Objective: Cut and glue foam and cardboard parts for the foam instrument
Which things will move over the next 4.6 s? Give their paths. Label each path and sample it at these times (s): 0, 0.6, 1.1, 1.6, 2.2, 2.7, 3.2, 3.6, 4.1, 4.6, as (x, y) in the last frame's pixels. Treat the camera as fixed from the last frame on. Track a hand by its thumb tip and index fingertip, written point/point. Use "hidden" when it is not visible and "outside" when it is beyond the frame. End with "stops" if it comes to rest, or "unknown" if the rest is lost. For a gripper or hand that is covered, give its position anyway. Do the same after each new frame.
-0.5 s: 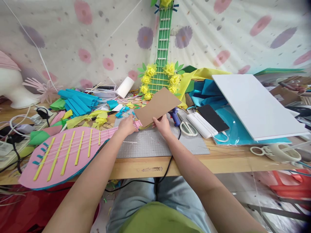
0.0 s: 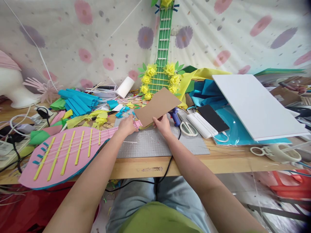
large brown cardboard sheet: (158, 107) (158, 107) (158, 107) (158, 107) (155, 97) (149, 102) (150, 104) (149, 108) (150, 104) (153, 100)
left hand: (138, 131)/(134, 118) (138, 131)/(135, 118) (138, 131)/(134, 118) (138, 131)/(135, 119) (130, 125)/(131, 113) (149, 112)/(141, 101) (150, 122)/(132, 93) (149, 122)/(130, 92) (147, 123)/(132, 92) (142, 112)/(120, 92)
right hand: (154, 118)/(158, 115) (154, 118)/(160, 115) (154, 118)/(161, 114) (154, 117)/(161, 112) (161, 112)/(166, 103) (159, 115)/(158, 103) (158, 108)/(160, 108) (157, 110)/(159, 111) (154, 118)/(156, 115) (156, 109)/(160, 107)

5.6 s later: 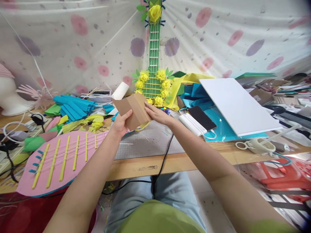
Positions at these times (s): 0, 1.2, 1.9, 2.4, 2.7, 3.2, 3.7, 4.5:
large brown cardboard sheet: (133, 110) (138, 117) (131, 111) (134, 112) (134, 114) (132, 113) (133, 110) (131, 103)
left hand: (134, 110)/(132, 107) (138, 110)/(141, 112) (137, 109)/(134, 106) (127, 110)/(125, 109) (130, 113)/(124, 111) (128, 113)/(125, 112) (124, 110)/(114, 105) (137, 118)/(133, 114)
right hand: (145, 108)/(142, 102) (142, 103)/(143, 102) (137, 100)/(129, 98) (143, 110)/(140, 102) (145, 112)/(142, 106) (145, 112)/(144, 110) (145, 111)/(147, 111) (146, 108)/(149, 110)

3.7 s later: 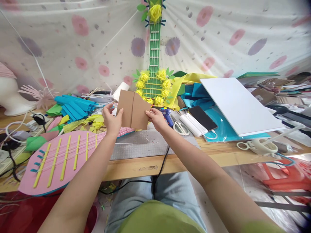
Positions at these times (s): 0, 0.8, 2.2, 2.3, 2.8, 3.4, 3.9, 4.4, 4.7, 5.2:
large brown cardboard sheet: (133, 110) (131, 103) (128, 108) (130, 108) (108, 103) (113, 108) (112, 109) (119, 111) stops
white-handled scissors: (179, 125) (179, 125) (179, 125) (179, 125) (179, 125) (181, 102) (144, 121) stops
left hand: (124, 110)/(114, 105) (137, 118)/(133, 114) (132, 116)/(130, 114) (131, 116)/(127, 114) (117, 109)/(110, 106) (121, 111)/(114, 108) (119, 111)/(112, 109) (126, 113)/(119, 109) stops
right hand: (145, 111)/(147, 111) (146, 108)/(150, 110) (142, 105)/(135, 108) (147, 104)/(139, 107) (180, 125)/(181, 122) (177, 110)/(178, 109) (145, 120)/(143, 129) (144, 117)/(143, 127) (144, 118)/(144, 127) (145, 121)/(145, 127)

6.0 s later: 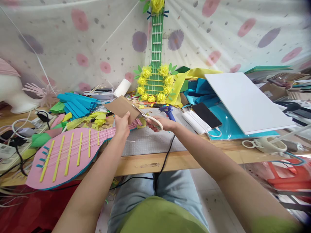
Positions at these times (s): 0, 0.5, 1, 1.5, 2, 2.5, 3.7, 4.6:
large brown cardboard sheet: (122, 109) (123, 108) (122, 108) (124, 110) (124, 110) (113, 88) (99, 82) (137, 129)
white-handled scissors: (147, 118) (146, 118) (146, 118) (147, 119) (147, 119) (157, 102) hidden (159, 124)
left hand: (129, 112)/(123, 109) (129, 112)/(122, 110) (128, 112)/(122, 109) (130, 113)/(124, 110) (131, 114)/(124, 111) (108, 94)/(104, 87) (79, 60)/(79, 62) (127, 113)/(126, 114)
right hand: (146, 120)/(148, 125) (145, 121)/(148, 125) (145, 122)/(149, 125) (146, 120)/(147, 126) (147, 118)/(145, 126) (151, 108)/(153, 110) unknown

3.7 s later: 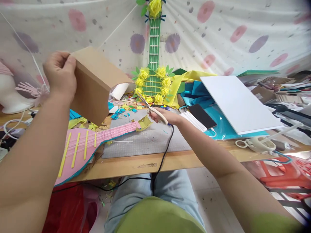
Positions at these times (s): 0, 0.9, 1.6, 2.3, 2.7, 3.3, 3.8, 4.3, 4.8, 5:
large brown cardboard sheet: (97, 83) (135, 129) (135, 128) (135, 129) (135, 129) stops
white-handled scissors: hidden (157, 124) (156, 122) (156, 121) (155, 120) (154, 120) (154, 120) (153, 121) (151, 122) (149, 122)
left hand: (78, 61)/(77, 62) (124, 114)/(124, 114) (124, 114)/(124, 114) (123, 113)/(123, 114) (123, 113)/(123, 114) (123, 114)/(122, 115) (123, 114)/(122, 115) (120, 111)/(120, 116) stops

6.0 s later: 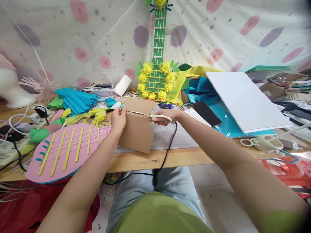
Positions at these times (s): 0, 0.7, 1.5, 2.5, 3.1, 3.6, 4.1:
large brown cardboard sheet: (138, 125) (115, 117) (110, 101) (110, 110) stops
small brown cardboard piece: hidden hidden (144, 108) (151, 120) (150, 122) (151, 122) (152, 119)
white-handled scissors: (152, 116) (159, 98) (154, 99) (156, 112) (156, 113) (154, 112) (155, 103)
pink foam guitar: (70, 148) (70, 148) (70, 148) (77, 143) (75, 144) (75, 145) (70, 147)
left hand: (125, 107)/(125, 111) (109, 95)/(108, 100) (110, 75)/(103, 74) (142, 127)/(137, 113) (142, 128)/(137, 114) (142, 128)/(140, 118) (140, 112)/(138, 109)
right hand: (151, 120)/(156, 123) (153, 102)/(156, 106) (150, 108)/(152, 104) (156, 118)/(156, 114) (154, 120)/(156, 116) (152, 122)/(158, 118) (154, 115)/(156, 110)

